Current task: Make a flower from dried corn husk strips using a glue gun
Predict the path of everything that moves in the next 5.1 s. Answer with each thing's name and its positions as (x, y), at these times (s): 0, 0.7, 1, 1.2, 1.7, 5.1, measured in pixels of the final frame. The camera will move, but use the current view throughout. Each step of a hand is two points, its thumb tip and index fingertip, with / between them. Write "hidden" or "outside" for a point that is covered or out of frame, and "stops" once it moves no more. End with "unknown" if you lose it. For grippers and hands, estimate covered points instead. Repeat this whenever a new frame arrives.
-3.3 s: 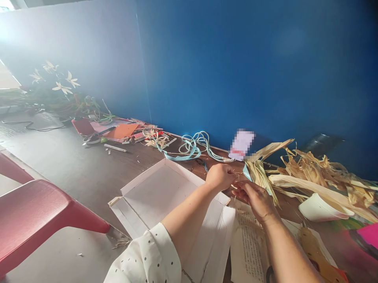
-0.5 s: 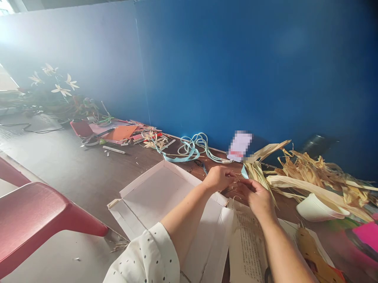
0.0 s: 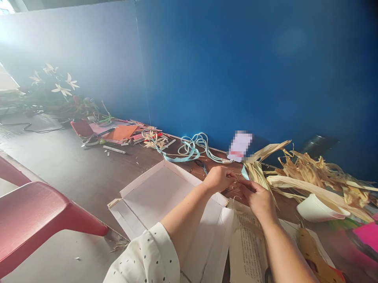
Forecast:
left hand: (235, 179)/(237, 180) (233, 179)/(235, 180) (233, 179)/(234, 180) (235, 178)/(236, 179) (240, 184)/(236, 183) (242, 182)/(241, 187)
right hand: (238, 183)/(238, 182) (238, 183)/(239, 183) (238, 183)/(238, 182) (238, 183)/(239, 182) (247, 179)/(246, 176) (244, 180)/(242, 177)

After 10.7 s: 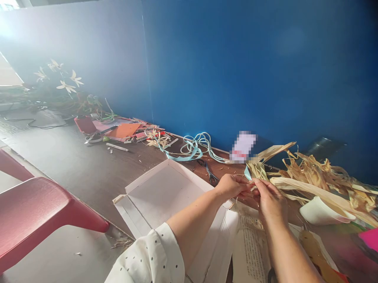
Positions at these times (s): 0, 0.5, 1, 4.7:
left hand: (259, 186)/(253, 188) (251, 181)/(251, 187) stops

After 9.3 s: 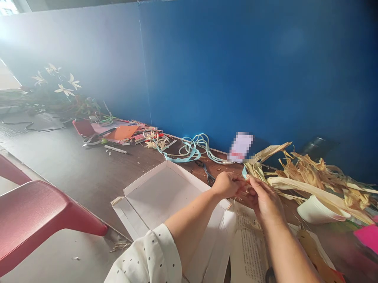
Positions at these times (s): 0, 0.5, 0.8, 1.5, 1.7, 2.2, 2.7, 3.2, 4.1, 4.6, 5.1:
left hand: (249, 183)/(248, 184) (254, 185)/(252, 188) (254, 186)/(253, 189) (259, 183)/(254, 190) (258, 183)/(254, 190) (254, 183)/(254, 190) (258, 185)/(256, 192) (255, 187)/(256, 194) (254, 182)/(251, 190) (247, 181)/(243, 181) (241, 179)/(239, 182)

